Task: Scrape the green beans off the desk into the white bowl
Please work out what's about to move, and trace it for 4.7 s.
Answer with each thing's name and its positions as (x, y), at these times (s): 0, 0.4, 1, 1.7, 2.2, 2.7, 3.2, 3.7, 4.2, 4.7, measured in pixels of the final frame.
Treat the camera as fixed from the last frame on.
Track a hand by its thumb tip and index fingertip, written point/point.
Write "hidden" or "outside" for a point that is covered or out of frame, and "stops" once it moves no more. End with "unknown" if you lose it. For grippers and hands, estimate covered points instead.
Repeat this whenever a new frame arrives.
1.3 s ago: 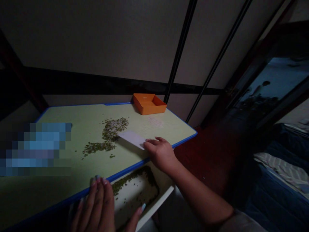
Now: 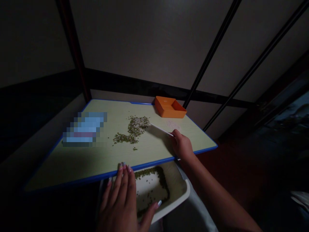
white plastic scraper: (161, 130) (154, 129) (142, 128) (149, 138) (156, 140) (167, 123) (169, 128) (168, 130) (171, 131) (168, 132)
pile of green beans: (132, 132) (132, 132) (131, 135) (130, 143) (132, 147) stops
right hand: (172, 136)/(170, 138) (166, 133)/(165, 135) (152, 129)/(152, 132) (156, 136)/(152, 137) (163, 138)/(159, 138) (178, 124)/(176, 122) (180, 125)/(178, 124) (179, 126)/(177, 124) (181, 126)/(180, 125) (179, 127)/(177, 126)

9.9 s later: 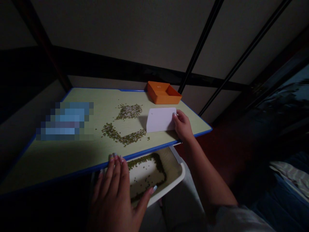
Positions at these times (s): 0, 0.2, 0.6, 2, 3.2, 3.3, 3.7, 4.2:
white plastic scraper: (161, 119) (161, 119) (160, 120) (156, 123) (153, 124) stops
right hand: (172, 113)/(170, 114) (171, 114)/(169, 114) (171, 114)/(169, 113) (167, 116)/(166, 118) (164, 118)/(164, 120) stops

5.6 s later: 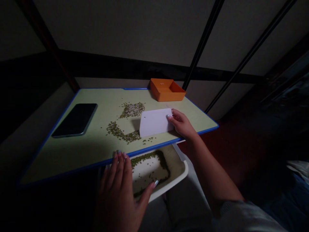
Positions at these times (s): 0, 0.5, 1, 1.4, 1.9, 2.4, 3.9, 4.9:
white plastic scraper: (156, 122) (156, 124) (156, 124) (156, 124) (156, 124) (157, 124) (151, 125) (148, 131)
left hand: (151, 180)/(129, 155) (148, 181)/(132, 155) (115, 137)/(85, 123) (106, 118)/(90, 109) (115, 124)/(102, 113) (130, 169)/(117, 151) (137, 172)/(121, 150) (138, 168)/(120, 149)
right hand: (166, 116)/(167, 118) (165, 118)/(166, 121) (166, 120)/(166, 122) (167, 119)/(168, 122) (167, 119)/(169, 123) (167, 120)/(167, 121) (162, 121)/(158, 112) (159, 126)/(154, 117)

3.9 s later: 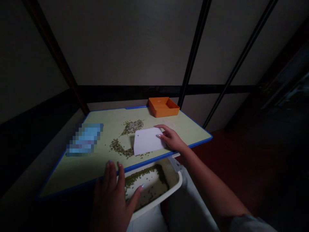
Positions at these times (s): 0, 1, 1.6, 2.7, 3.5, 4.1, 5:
white plastic scraper: (148, 140) (146, 146) (145, 147) (146, 147) (147, 148) (149, 146) (161, 136)
right hand: (157, 136)/(154, 129) (155, 141)/(151, 133) (155, 143)/(151, 134) (155, 145)/(151, 133) (157, 145)/(152, 134) (157, 141)/(153, 132) (172, 136)/(173, 125)

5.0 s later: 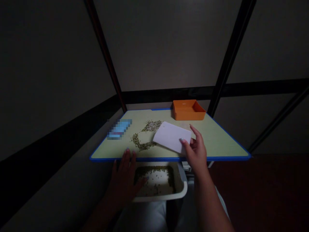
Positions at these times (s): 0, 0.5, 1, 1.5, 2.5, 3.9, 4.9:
white plastic scraper: (172, 137) (176, 137) (169, 140) (156, 147) (156, 138) (170, 134) (204, 131)
left hand: (143, 176)/(134, 153) (142, 173)/(133, 153) (139, 173)/(133, 153) (139, 173)/(134, 152) (138, 167)/(133, 151) unknown
right hand: (182, 139)/(188, 128) (185, 145)/(187, 153) (182, 151)/(177, 153) (165, 165)/(160, 165) (159, 153)/(158, 148) (181, 143)/(174, 136) (218, 135)/(218, 132)

